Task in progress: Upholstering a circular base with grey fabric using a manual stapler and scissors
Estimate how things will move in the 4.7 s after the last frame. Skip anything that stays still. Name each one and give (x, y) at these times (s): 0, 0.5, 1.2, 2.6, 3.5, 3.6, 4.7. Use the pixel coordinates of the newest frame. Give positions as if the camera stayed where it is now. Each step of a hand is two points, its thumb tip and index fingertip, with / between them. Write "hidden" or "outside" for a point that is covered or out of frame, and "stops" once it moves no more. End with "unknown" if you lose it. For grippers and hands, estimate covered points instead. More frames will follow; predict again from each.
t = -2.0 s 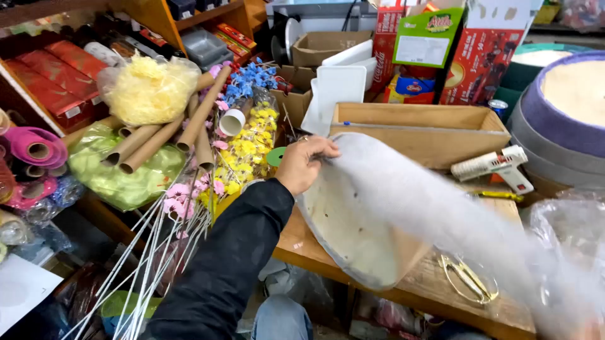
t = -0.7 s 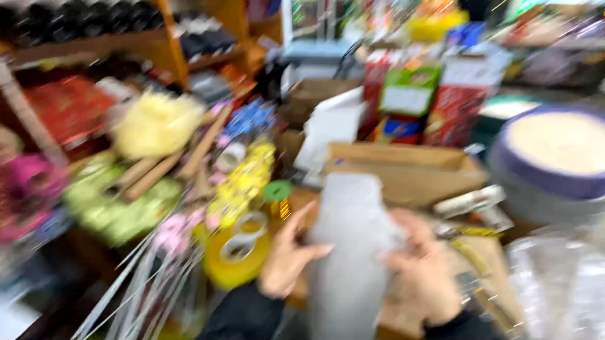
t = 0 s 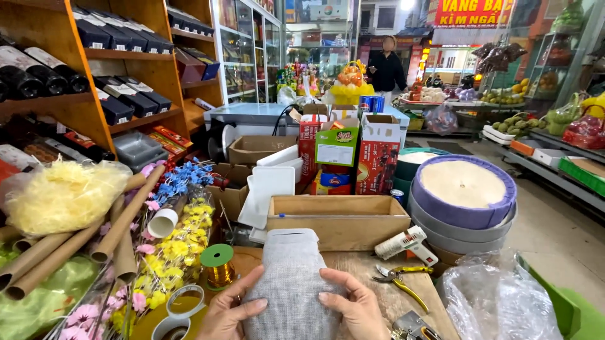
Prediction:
round wooden base with cardboard rim: (293, 293) (293, 290) (294, 287) (303, 262) (291, 267) (292, 270) (295, 315)
grey fabric strip: (293, 293) (293, 290) (294, 287) (302, 257) (291, 263) (292, 266) (295, 320)
left hand: (265, 305)/(259, 268) (269, 307)/(267, 267) (266, 297)/(267, 271) (272, 272)/(272, 262) (265, 286)/(259, 286) (263, 294)/(257, 292) outside
right hand: (319, 298)/(323, 273) (317, 302)/(320, 265) (321, 291)/(317, 274) (327, 278)/(326, 274) (341, 257)/(342, 250) (340, 264)/(340, 257) outside

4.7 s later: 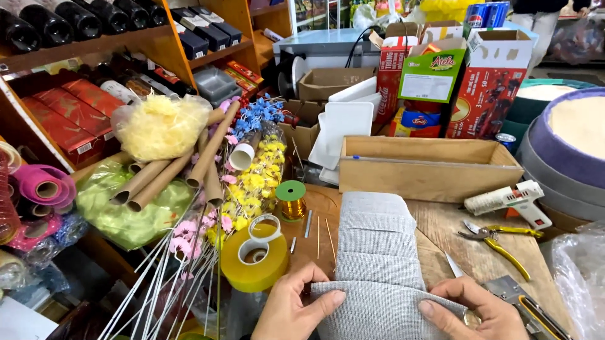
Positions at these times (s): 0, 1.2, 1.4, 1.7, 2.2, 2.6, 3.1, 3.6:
round wooden base with cardboard rim: (378, 269) (373, 260) (375, 258) (378, 255) (384, 250) (391, 252) (391, 240) (390, 262)
grey fabric strip: (378, 274) (373, 260) (374, 256) (377, 250) (381, 240) (381, 237) (376, 224) (377, 226)
left hand: (341, 293)/(324, 296) (333, 291)/(334, 285) unknown
right hand: (423, 305)/(433, 305) (421, 295)/(422, 283) unknown

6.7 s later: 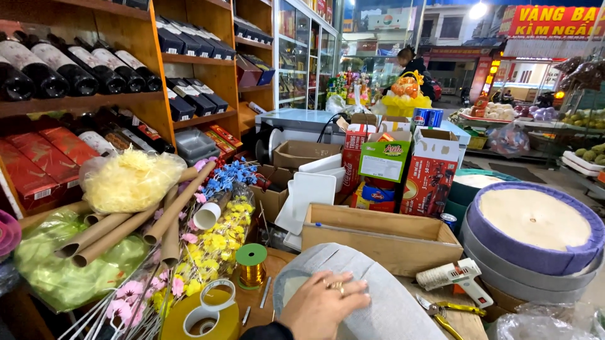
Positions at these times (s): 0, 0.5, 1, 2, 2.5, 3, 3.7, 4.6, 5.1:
round wooden base with cardboard rim: (350, 302) (354, 321) (351, 333) (359, 327) (355, 323) (355, 339) (331, 326) (320, 333) (323, 330)
grey fabric strip: (373, 283) (374, 268) (372, 274) (378, 273) (379, 270) (385, 279) (333, 326) (321, 329) (323, 319)
metal staple gun: hidden hidden outside outside (368, 337) outside hidden outside outside
left hand: (346, 313)/(366, 305) (364, 307)/(358, 291) (351, 339)/(371, 299) (338, 325)/(365, 301) (336, 324)/(365, 300) (327, 324)/(352, 298) (286, 278)/(312, 278) outside/(289, 287) (283, 329)/(291, 317)

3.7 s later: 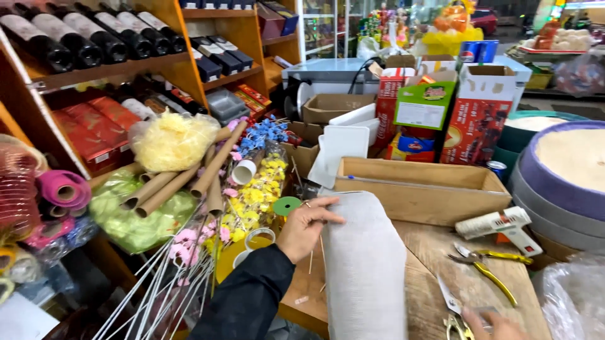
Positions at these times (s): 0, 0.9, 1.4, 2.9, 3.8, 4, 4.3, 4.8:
round wooden base with cardboard rim: (362, 264) (351, 269) (354, 267) (354, 277) (353, 274) (352, 275) (350, 274) (347, 276)
grey fabric strip: (364, 264) (351, 266) (354, 258) (354, 280) (354, 282) (352, 283) (352, 281) (347, 283)
left hand: (318, 223)/(342, 222) (325, 277)/(321, 230) (316, 266)/(324, 256) (313, 277)/(323, 274) (322, 312)/(313, 272) (320, 310)/(308, 277) (315, 301)/(314, 267) (307, 290)/(311, 289)
right hand: (460, 297)/(463, 300) (377, 286)/(389, 242) (386, 281)/(382, 265) (401, 285)/(394, 297) (390, 324)/(394, 286) (395, 316)/(399, 288) (387, 321)/(387, 286) (396, 305)/(392, 296)

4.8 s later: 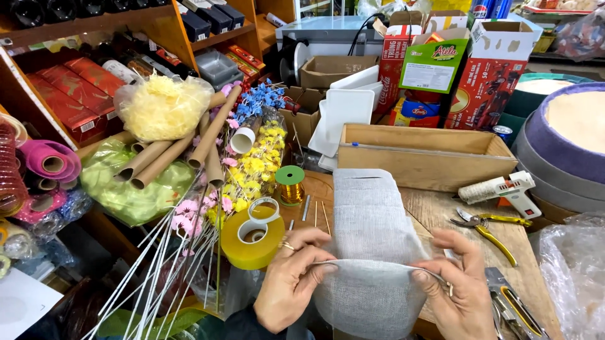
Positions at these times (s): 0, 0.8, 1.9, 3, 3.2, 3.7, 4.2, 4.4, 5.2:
round wooden base with cardboard rim: (369, 247) (371, 251) (373, 254) (371, 244) (380, 234) (388, 228) (386, 230) (387, 233) (390, 227)
grey fabric strip: (369, 255) (373, 258) (375, 259) (371, 239) (371, 214) (378, 201) stops
metal staple gun: (510, 305) (510, 305) (510, 305) (510, 305) (510, 305) (510, 305) (509, 307) (449, 293) (399, 269)
left hand: (330, 263)/(333, 263) (333, 262)/(331, 266) (335, 264)/(339, 260) (402, 253)/(322, 210) (386, 251)/(321, 198) (381, 233)/(338, 183) (379, 238)/(329, 189) stops
right hand: (418, 274)/(413, 265) (422, 258)/(421, 263) (424, 253)/(420, 262) (398, 250)/(400, 248) (376, 249)/(375, 250) (476, 296)/(503, 289) (489, 308)/(495, 294) (436, 323)/(437, 296) (382, 289)/(390, 275)

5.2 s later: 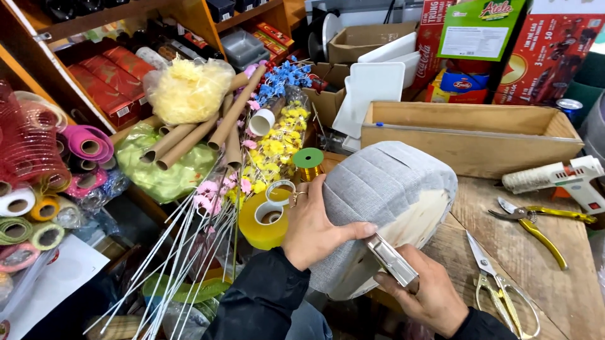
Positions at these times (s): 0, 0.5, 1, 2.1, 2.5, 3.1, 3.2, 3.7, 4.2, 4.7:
round wooden base with cardboard rim: (386, 215) (388, 215) (407, 231) (391, 245) (385, 239) (383, 245) (382, 239) (374, 247) (367, 235) (359, 243)
grey fabric strip: (373, 189) (378, 191) (449, 177) (400, 191) (394, 190) (400, 189) (399, 182) (376, 197) (369, 202) (359, 205)
metal staple gun: (391, 262) (410, 260) outside (405, 266) (395, 259) (457, 283) (516, 292) (528, 288) (523, 302) hidden
left hand: (370, 229)/(325, 175) (386, 222)/(336, 178) (445, 205)/(430, 190) (365, 234)/(399, 209) (365, 250)/(395, 212) (356, 213)/(392, 202) (343, 194)/(383, 193) (323, 198)/(348, 180) (325, 210)/(326, 178) (331, 247)/(327, 199)
right hand: (378, 279)/(389, 266) (399, 282)/(409, 275) outside (392, 286)/(405, 286) (383, 276)/(391, 270) (436, 299)/(447, 287) (484, 302)/(512, 298) (507, 275)/(524, 266) (406, 245)/(421, 199) (406, 243)/(414, 212)

